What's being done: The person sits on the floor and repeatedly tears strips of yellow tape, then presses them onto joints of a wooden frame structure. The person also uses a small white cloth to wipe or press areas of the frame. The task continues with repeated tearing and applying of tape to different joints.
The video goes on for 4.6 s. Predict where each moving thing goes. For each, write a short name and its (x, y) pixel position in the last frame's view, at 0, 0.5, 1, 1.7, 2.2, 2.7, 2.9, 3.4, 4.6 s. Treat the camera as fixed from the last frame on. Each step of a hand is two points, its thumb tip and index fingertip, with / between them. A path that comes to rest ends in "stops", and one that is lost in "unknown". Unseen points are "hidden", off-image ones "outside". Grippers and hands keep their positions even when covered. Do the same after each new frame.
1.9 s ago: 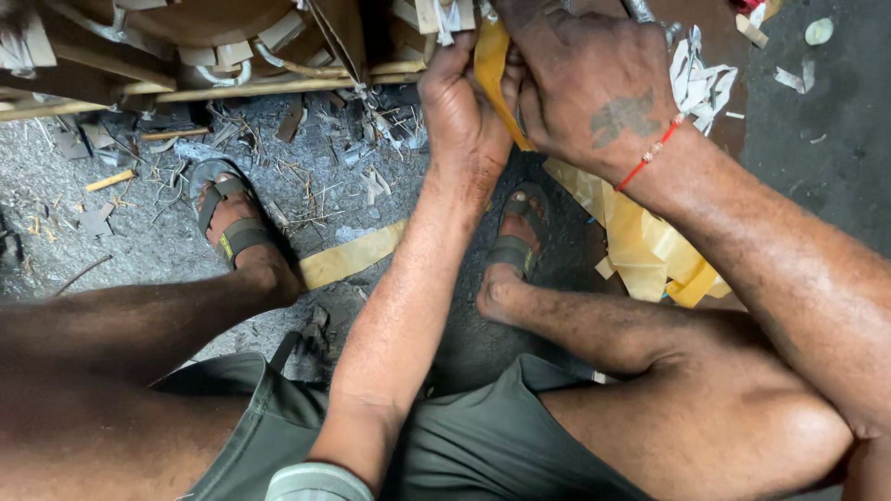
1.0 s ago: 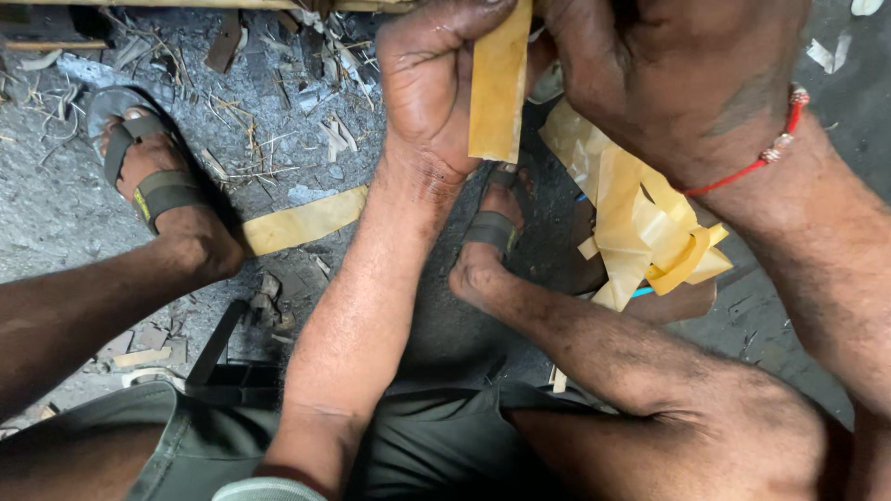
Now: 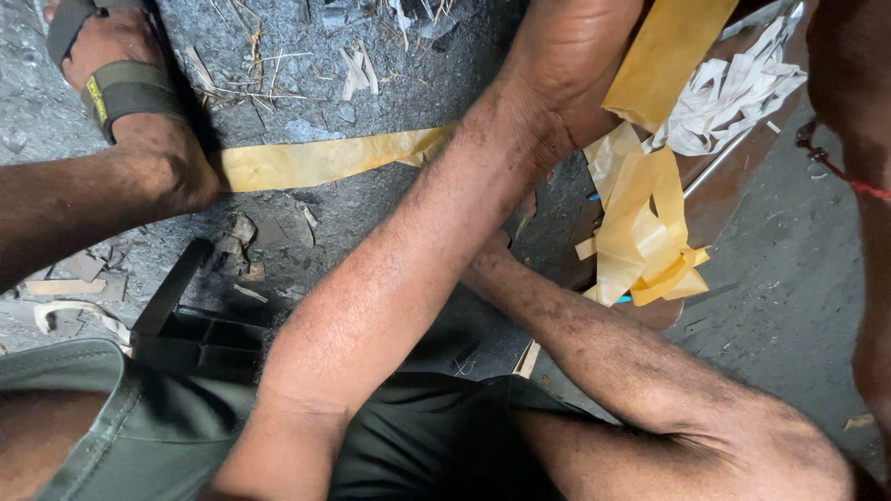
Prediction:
short yellow tape strip: (668, 58) (643, 39) (641, 16) hidden hidden outside outside outside hidden
left hand: outside/(697, 1) outside outside outside outside outside outside outside outside
right hand: (466, 197)/(452, 173) (522, 159)/(509, 138) (764, 21)/outside outside outside outside outside outside outside

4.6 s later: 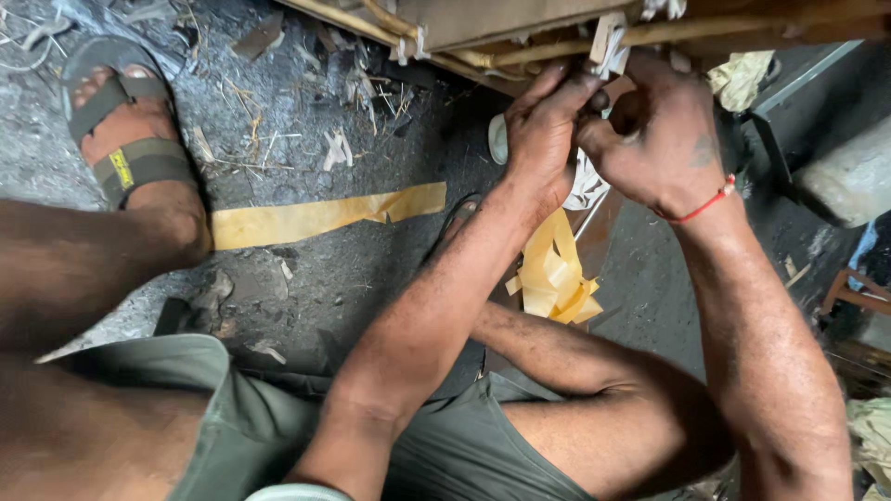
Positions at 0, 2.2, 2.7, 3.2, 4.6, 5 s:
right hand: (600, 123)/(610, 83) (578, 163)/(577, 169) unknown

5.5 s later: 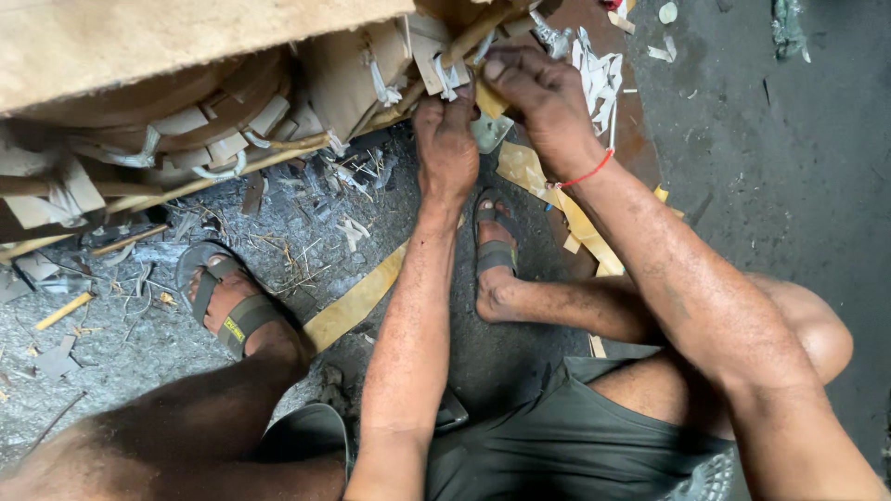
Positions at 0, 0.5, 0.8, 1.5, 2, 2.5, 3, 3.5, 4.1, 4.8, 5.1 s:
short yellow tape strip: (489, 97) (489, 85) (493, 85) (492, 88) (491, 90) (474, 103) (456, 118) hidden hidden hidden hidden
left hand: (466, 86)/(479, 101) (456, 84)/(469, 67) (466, 83)/(462, 62) (480, 92)/(472, 73) (473, 103)/(449, 61) (460, 103)/(447, 78) (429, 118)/(414, 82) (430, 103)/(426, 80) (430, 104)/(427, 88) (437, 114)/(431, 92) (441, 112)/(440, 99)
right hand: (495, 72)/(486, 67) (495, 84)/(501, 103) (501, 91)/(503, 104) (509, 53)/(493, 60) (548, 116)/(570, 110) (508, 123)/(483, 75) (497, 107)/(485, 74) (504, 204)/(502, 172) (476, 166)/(485, 142) (474, 159)/(479, 150) (493, 140)/(506, 108)

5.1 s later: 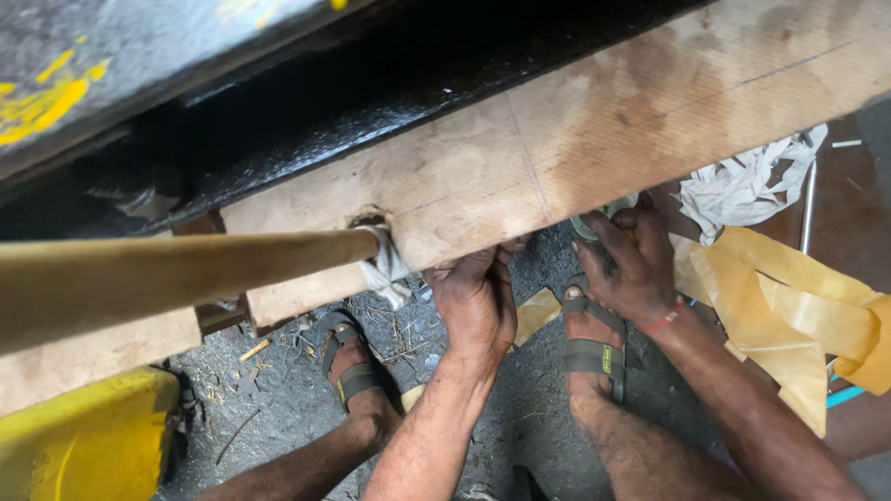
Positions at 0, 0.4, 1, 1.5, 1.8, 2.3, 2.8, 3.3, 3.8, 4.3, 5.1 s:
left hand: (491, 237)/(487, 228) (481, 249)/(480, 226) (427, 244)/(464, 207) (440, 246)/(463, 219) (428, 249)/(448, 230) (486, 256)/(480, 215) (478, 235)/(477, 199) (467, 221)/(470, 207) (459, 250)/(472, 213) (466, 233)/(476, 211) (468, 254)/(478, 226)
right hand: (582, 245)/(589, 216) (542, 240)/(513, 228) (557, 229)/(540, 191) (549, 236)/(521, 226) (540, 226)/(516, 210) (506, 236)/(490, 221) (481, 222)/(495, 184) (505, 247)/(491, 214) (498, 247)/(500, 236) (489, 253)/(509, 236) (568, 295)/(568, 271)

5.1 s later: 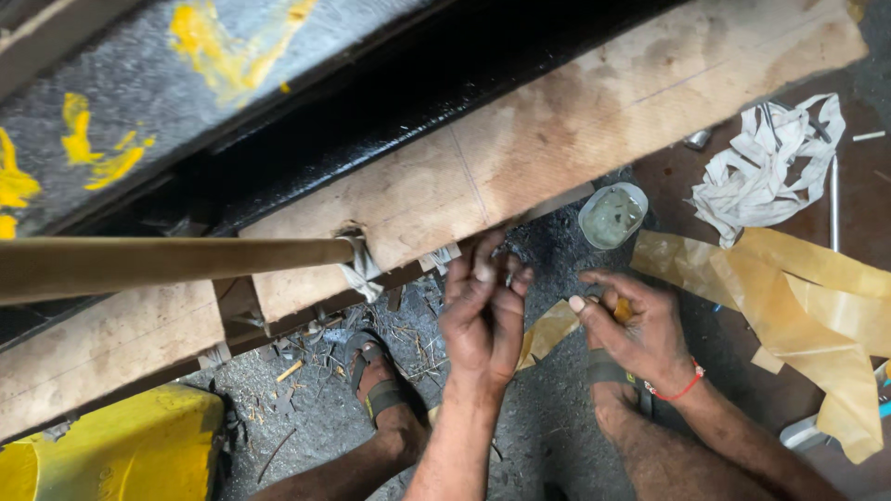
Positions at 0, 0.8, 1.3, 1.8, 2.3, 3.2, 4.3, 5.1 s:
long yellow tape strip: (546, 334) (546, 334) (557, 324) (575, 370) outside (412, 372) (445, 359) (445, 359)
torn yellow tape piece: hidden hidden hidden hidden hidden (567, 454) outside outside
left hand: (475, 268)/(484, 241) (522, 320)/(534, 322) (551, 343)/(537, 303) (571, 350)/(556, 339) outside (509, 413)/(497, 352) outside outside
right hand: (581, 305)/(580, 281) (737, 334)/(729, 337) (703, 389)/(773, 347) (678, 410)/(661, 292) outside/(642, 454) (595, 462)/(582, 372) outside outside

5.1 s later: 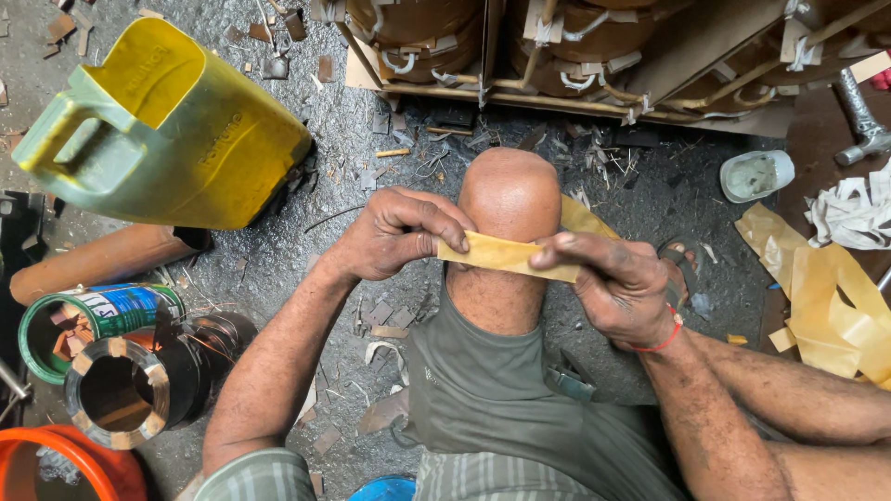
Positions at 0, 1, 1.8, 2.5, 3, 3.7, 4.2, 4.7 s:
torn yellow tape piece: (504, 256) (498, 255) (666, 186) (583, 214) (599, 219) (529, 182) (549, 156) (552, 161)
left hand: (447, 252)/(458, 244) (462, 245)/(436, 215) (380, 151)/(379, 123) (567, 215)/(572, 211) (582, 226)/(585, 227) (529, 170)/(535, 172) (551, 151)/(559, 146) (560, 148)/(569, 139)
right hand: (568, 266)/(560, 243) (544, 245)/(583, 201) (696, 188)/(745, 164) (607, 205)/(639, 181) (618, 224)/(620, 200) (724, 195)/(735, 187) (714, 199)/(732, 185) (634, 194)/(662, 168)

